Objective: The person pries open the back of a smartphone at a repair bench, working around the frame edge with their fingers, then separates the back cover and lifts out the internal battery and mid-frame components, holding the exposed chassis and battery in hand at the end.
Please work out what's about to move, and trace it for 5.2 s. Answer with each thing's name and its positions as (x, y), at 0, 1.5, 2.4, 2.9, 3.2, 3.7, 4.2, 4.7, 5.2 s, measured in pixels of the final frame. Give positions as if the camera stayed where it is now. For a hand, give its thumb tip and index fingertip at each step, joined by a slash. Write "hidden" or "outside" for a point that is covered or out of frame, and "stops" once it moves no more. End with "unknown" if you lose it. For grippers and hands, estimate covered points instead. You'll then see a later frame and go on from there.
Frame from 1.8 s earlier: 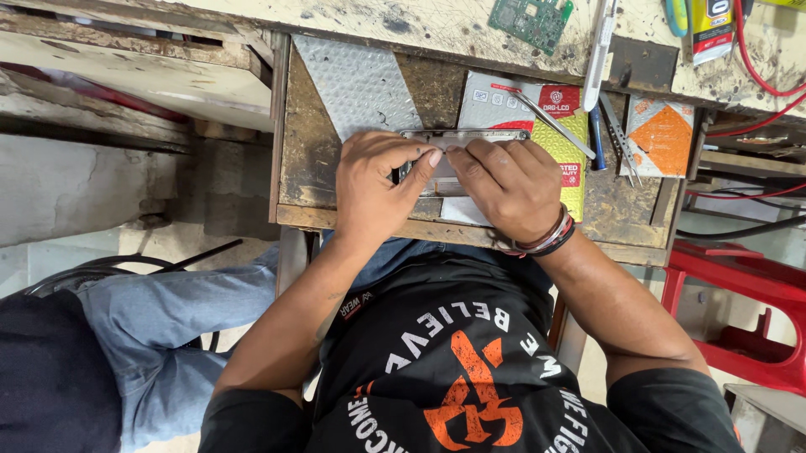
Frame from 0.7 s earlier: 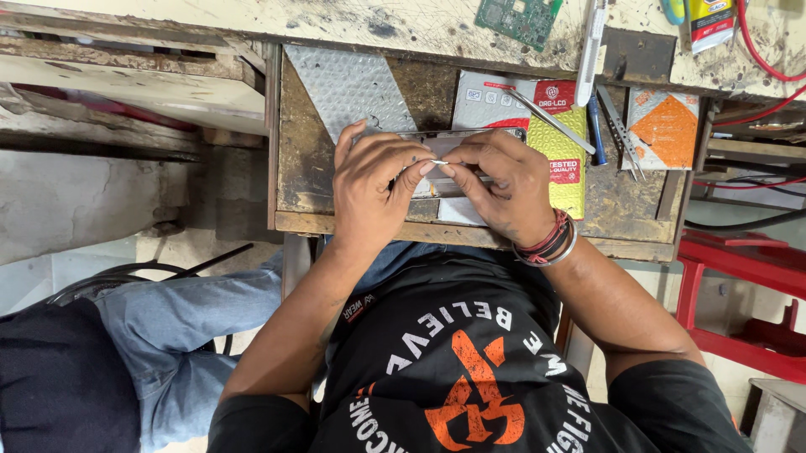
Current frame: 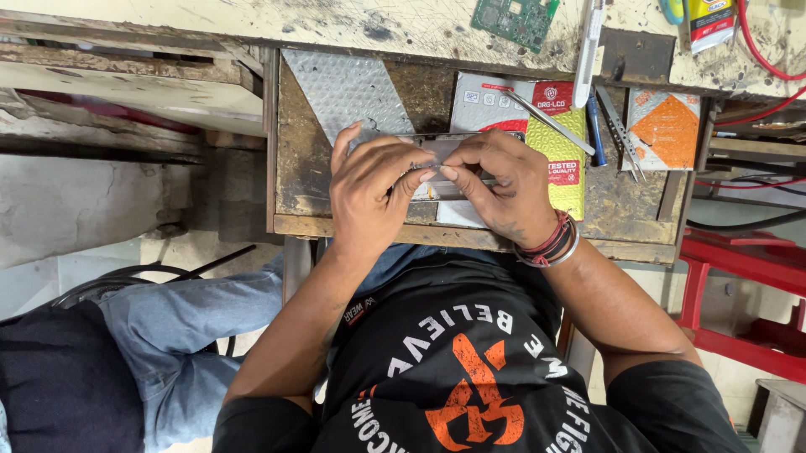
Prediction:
tiny thin silver button strip: (436, 167) (436, 172) (436, 169) (438, 168) (435, 166) (428, 149) (412, 138) (401, 136) (401, 135)
left hand: (434, 171)/(426, 159) (429, 169)/(423, 168) (432, 172)/(425, 158) (431, 169)/(425, 162) (429, 166)/(421, 163) (401, 157)/(399, 143) (405, 208)/(386, 128) (402, 208)/(385, 126) (403, 204)/(387, 134)
right hand: (446, 170)/(451, 162) (444, 178)/(449, 167) (449, 171)/(456, 164) (448, 170)/(455, 163) (446, 173)/(452, 158) (444, 157)/(449, 146) (425, 145)/(428, 135) (415, 147)/(416, 137) (415, 146)/(414, 136)

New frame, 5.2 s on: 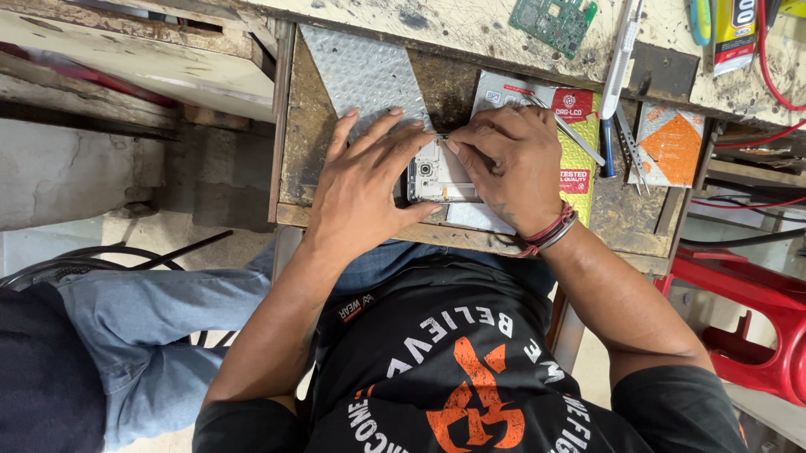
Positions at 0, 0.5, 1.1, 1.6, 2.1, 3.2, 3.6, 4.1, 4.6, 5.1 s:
left hand: (436, 209)/(427, 134) (436, 208)/(427, 141) (435, 208)/(431, 149) (434, 206)/(431, 150) (437, 205)/(431, 151) (438, 206)/(435, 151) stops
right hand: (454, 149)/(455, 138) (454, 150)/(453, 139) (454, 150)/(454, 140) (459, 151)/(452, 138) (459, 152)/(453, 139) (460, 152)/(453, 138) (454, 145)/(457, 131) (454, 146)/(459, 129) (467, 149)/(466, 139) (475, 156)/(463, 140)

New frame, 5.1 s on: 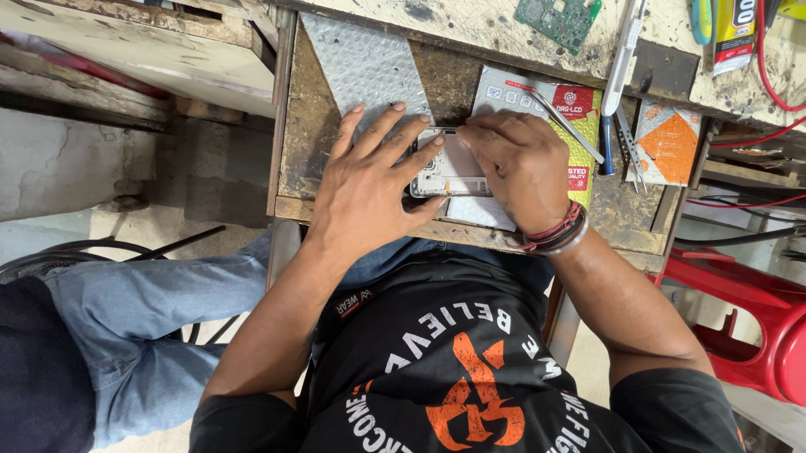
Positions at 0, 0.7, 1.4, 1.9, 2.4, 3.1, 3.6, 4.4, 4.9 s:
opened smartphone chassis: (458, 164) (458, 163) (457, 164) (458, 163) (464, 164) (484, 157) (510, 151) (515, 152) (517, 149)
left hand: (439, 199)/(437, 145) (439, 199)/(436, 143) (440, 200)/(435, 142) (440, 200)/(437, 141) (446, 199)/(441, 141) (464, 123)/(468, 109) (492, 117)/(494, 106) (495, 123)/(499, 108) (500, 116)/(498, 103)
right hand: (475, 147)/(463, 131) (479, 165)/(460, 125) (479, 169)/(459, 126) (482, 170)/(459, 126) (485, 171)/(464, 129) (508, 146)/(483, 122) (532, 141)/(511, 113) (530, 139)/(517, 114) (530, 137)/(518, 111)

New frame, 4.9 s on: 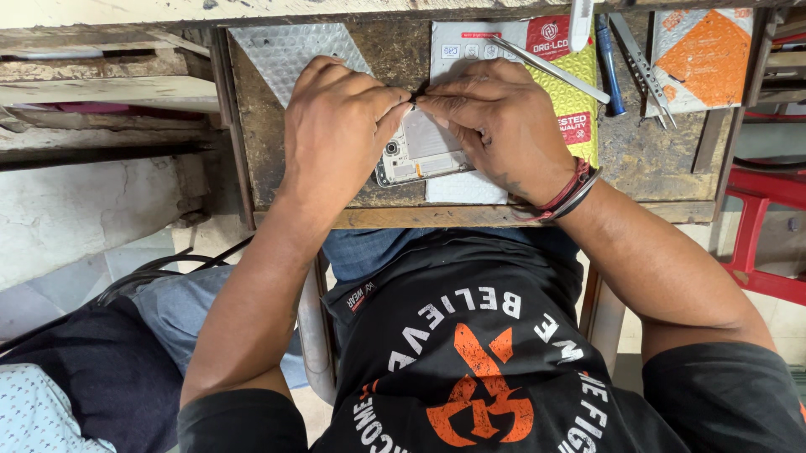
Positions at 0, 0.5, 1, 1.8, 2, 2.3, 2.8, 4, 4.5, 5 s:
opened smartphone chassis: (435, 142) (427, 145) (416, 150) (412, 151) stops
left hand: (406, 107)/(401, 92) (399, 111)/(394, 93) (389, 116)/(384, 98) (383, 115)/(381, 98) (384, 115)/(382, 99) (382, 116)/(380, 100) (382, 123)/(379, 98) (395, 138)/(383, 94) (396, 144)/(386, 108) (395, 142)/(385, 103)
right hand: (449, 123)/(421, 100) (446, 134)/(412, 102) (439, 142)/(404, 108) (434, 147)/(400, 113) (434, 147)/(400, 113) (434, 145)/(401, 111) (440, 146)/(400, 112) (430, 136)/(410, 114) (443, 145)/(412, 122) (430, 140)/(412, 121)

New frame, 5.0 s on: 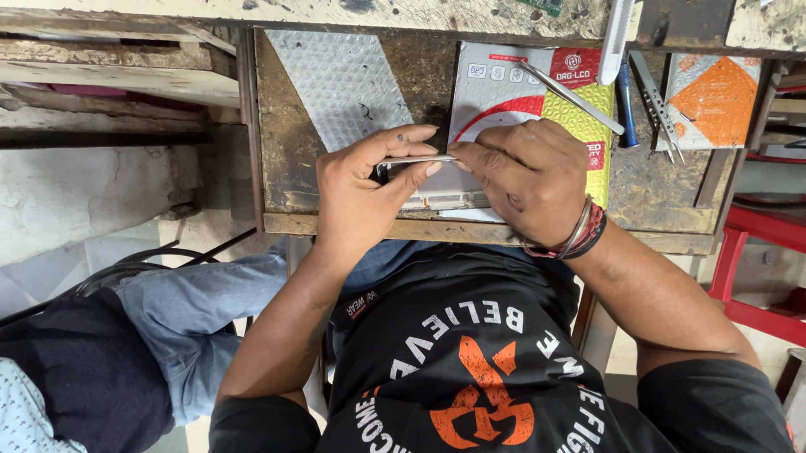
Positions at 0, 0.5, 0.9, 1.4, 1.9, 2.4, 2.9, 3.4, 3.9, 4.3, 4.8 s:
opened smartphone chassis: (450, 180) (447, 185) (442, 191) (441, 191) (437, 191) (431, 194) stops
left hand: (434, 165)/(428, 127) (418, 170)/(419, 125) (413, 178)/(408, 129) (421, 172)/(411, 127) (417, 171)/(400, 115) (415, 173)/(396, 117) (412, 173)/(392, 115) (412, 171)/(394, 117) (415, 172)/(396, 115) (412, 169)/(396, 117) (409, 168)/(397, 125)
right hand: (469, 165)/(457, 148) (457, 166)/(450, 148) (450, 172)/(445, 153) (448, 174)/(445, 155) (440, 177)/(429, 154) (439, 177)/(413, 157) (429, 180)/(413, 157) (431, 181)/(416, 155) stops

